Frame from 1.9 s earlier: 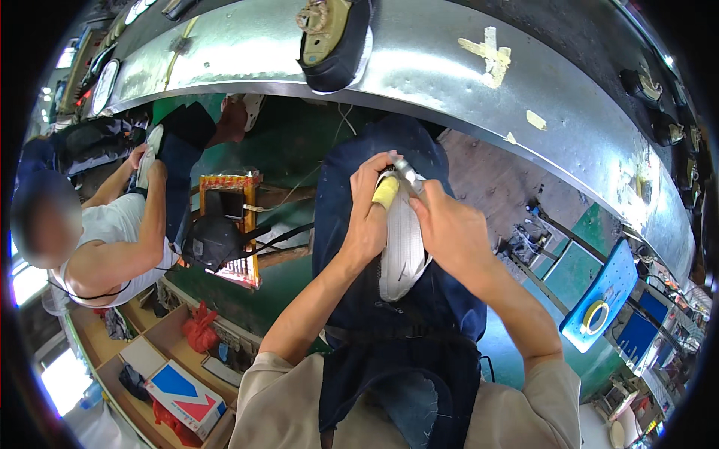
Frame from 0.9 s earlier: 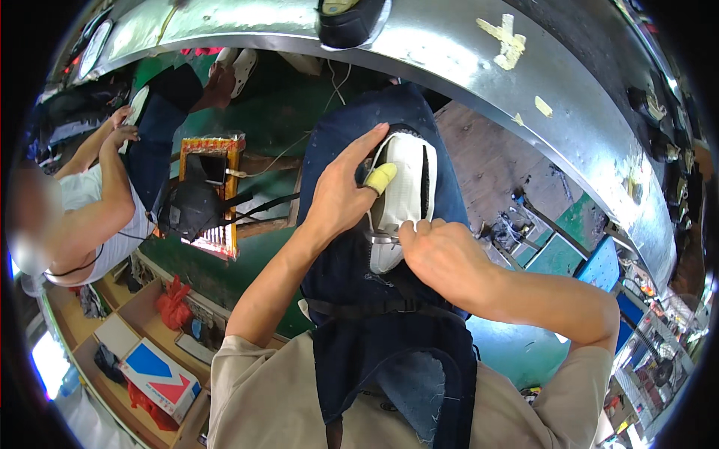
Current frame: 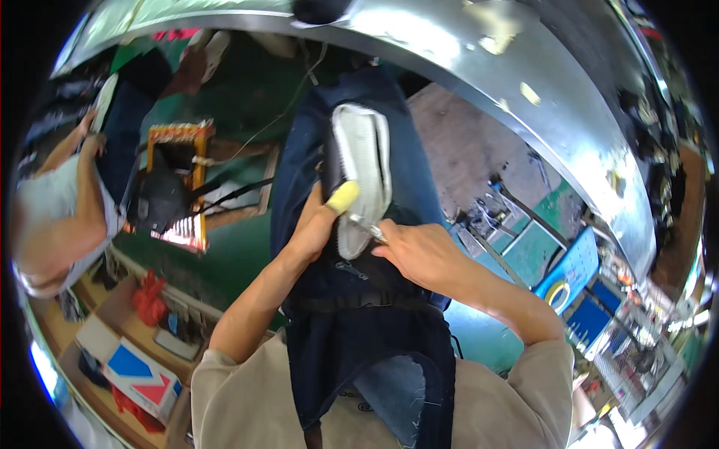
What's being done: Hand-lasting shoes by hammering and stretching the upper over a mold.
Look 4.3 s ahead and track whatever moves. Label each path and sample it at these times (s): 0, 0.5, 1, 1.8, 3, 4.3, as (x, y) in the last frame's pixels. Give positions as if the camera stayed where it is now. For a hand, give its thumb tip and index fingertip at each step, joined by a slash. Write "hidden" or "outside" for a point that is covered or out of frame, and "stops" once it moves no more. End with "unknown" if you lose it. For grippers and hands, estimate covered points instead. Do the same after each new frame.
black leather shoe on a last with white insole: (357, 180) (371, 174) (370, 173) (356, 185) (313, 230) (372, 175)
metal lasting pliers: (372, 230) (379, 238) (378, 204) (370, 169) (397, 136) (386, 186)
left hand: (348, 187)/(344, 176) (373, 198)/(354, 171) (366, 215)/(330, 174) (340, 168)/(322, 125) (312, 241)/(312, 183) (343, 160)/(354, 137)
right hand: (371, 256)/(390, 244) (389, 253)/(406, 245) (392, 216)/(405, 205) (366, 189)/(387, 186) (385, 152)/(397, 154) (387, 199)/(394, 194)

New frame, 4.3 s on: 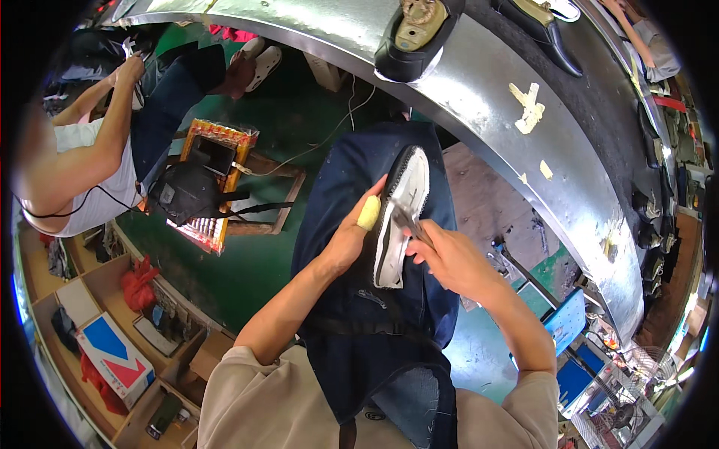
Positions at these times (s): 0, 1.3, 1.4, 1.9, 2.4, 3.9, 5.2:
black leather shoe on a last with white insole: (395, 217) (380, 210) (381, 211) (391, 214) (386, 217) (379, 226) (519, 185)
metal lasting pliers: (413, 228) (405, 267) (416, 252) (403, 217) (424, 202) (543, 152) (543, 152)
left hand: (373, 199)/(385, 180) (375, 245)/(348, 183) (383, 253)/(348, 183) (365, 196)/(377, 172) (387, 210)/(378, 181) (356, 196)/(391, 202) (413, 217)/(428, 190)
right hand: (409, 240)/(414, 237) (408, 284)/(422, 287) (415, 278)/(427, 277) (400, 230)/(405, 240) (418, 226)/(429, 222) (385, 267)/(401, 209) (502, 231)/(500, 206)

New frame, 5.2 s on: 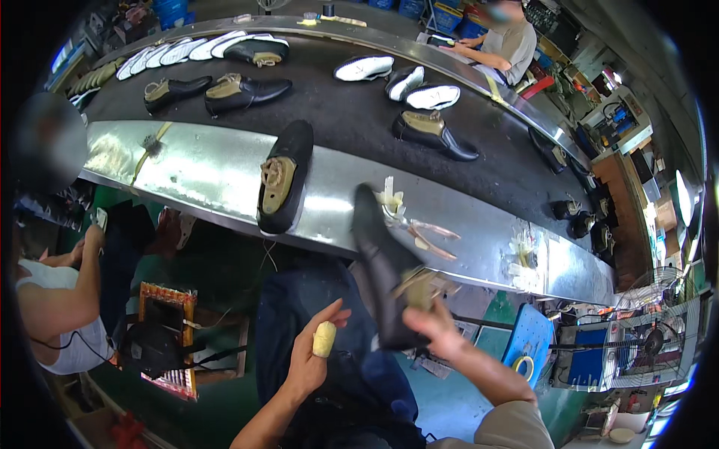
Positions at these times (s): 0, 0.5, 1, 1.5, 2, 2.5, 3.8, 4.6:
black leather shoe on a last with white insole: (392, 273) (511, 188) stops
metal lasting pliers: (418, 231) (418, 231) (418, 231) (418, 231) (418, 231) (418, 231) (353, 348) (362, 332)
black leather shoe on a last with white insole: (404, 83) (404, 83) (404, 83) (406, 83) (415, 99) (307, 333) (320, 340) (323, 338)
left hand: (327, 330)/(333, 305) (285, 352)/(288, 341) (287, 344)/(288, 329) (287, 348)/(287, 338) (289, 348)/(293, 338) (292, 316)/(332, 314) (311, 322)/(310, 297) (311, 316)/(312, 296)
right hand: (404, 310)/(402, 290) (384, 289)/(363, 271) (322, 370)/(295, 352) (405, 104)/(425, 101) (425, 101)/(447, 103) (341, 244)/(348, 237) (355, 344)/(342, 347) (353, 353)/(361, 346)

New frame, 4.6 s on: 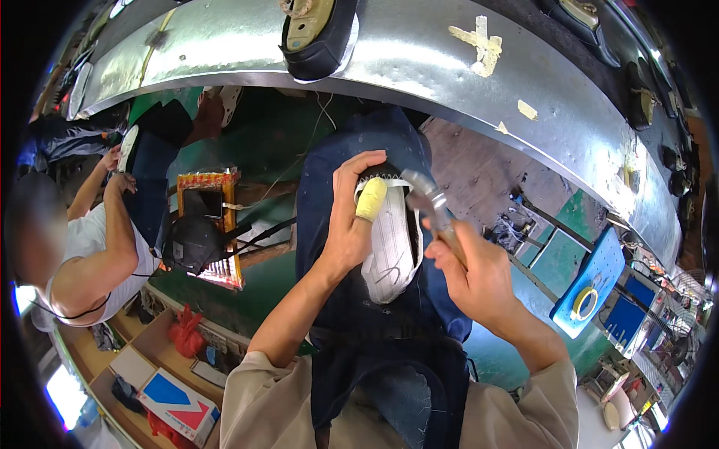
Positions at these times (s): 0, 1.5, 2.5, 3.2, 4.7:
metal lasting pliers: (439, 218) (393, 277) (416, 226) (383, 225) (429, 196)
black leather shoe on a last with white insole: (389, 233) (361, 231) (372, 236) (387, 218) (323, 256)
left hand: (373, 190)/(375, 162) (350, 240)/(375, 233) (384, 275)/(338, 225) (350, 219)/(339, 183) (288, 279)/(276, 254)
right hand: (425, 246)/(435, 236) (395, 291)/(410, 285) (429, 240)/(436, 225) (384, 245)/(404, 244) (422, 198)/(423, 207)

